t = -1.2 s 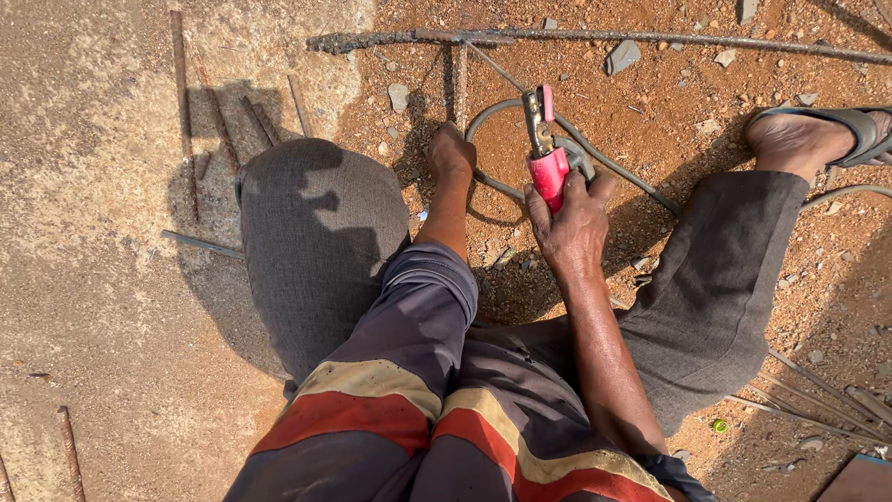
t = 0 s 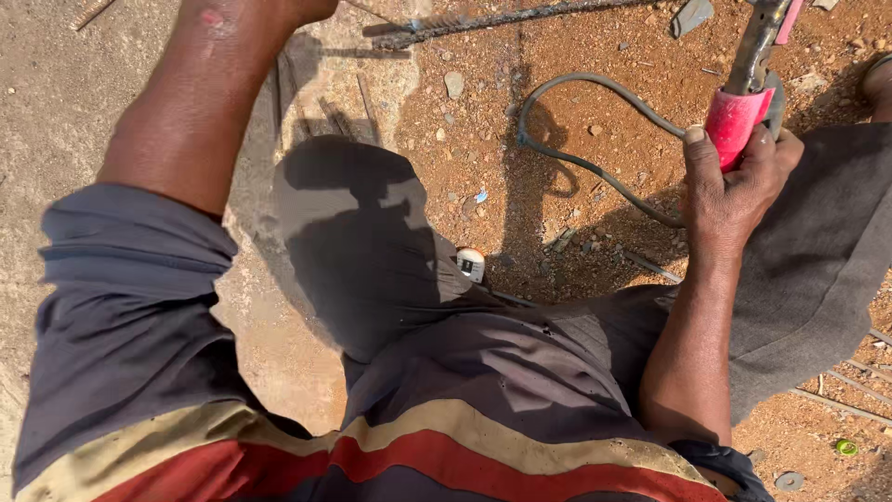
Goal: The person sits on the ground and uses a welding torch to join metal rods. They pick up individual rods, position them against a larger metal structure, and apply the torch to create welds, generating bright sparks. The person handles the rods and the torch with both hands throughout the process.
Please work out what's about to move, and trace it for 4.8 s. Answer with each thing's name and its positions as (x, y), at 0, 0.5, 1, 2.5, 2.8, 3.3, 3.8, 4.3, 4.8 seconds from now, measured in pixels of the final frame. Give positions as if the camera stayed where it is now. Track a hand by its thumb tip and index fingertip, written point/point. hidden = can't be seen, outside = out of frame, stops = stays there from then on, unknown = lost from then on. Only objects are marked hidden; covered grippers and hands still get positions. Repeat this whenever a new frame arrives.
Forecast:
pink-handled welding torch: (742, 100) (711, 96) (713, 101) (614, 159) (610, 146) (587, 150) (567, 152) (574, 136) (588, 134)
metal bar with welded crosspiece: hidden (183, 8) outside (503, 64) (506, 72) (510, 73) (511, 71) (508, 75) (516, 72)
right hand: (697, 144)/(726, 130) (673, 139)/(711, 124) (674, 139)/(712, 124) (591, 192)/(629, 172) (582, 183)/(625, 165) (562, 184)/(607, 164) (548, 187)/(593, 166) (557, 176)/(602, 162) (571, 174)/(615, 160)

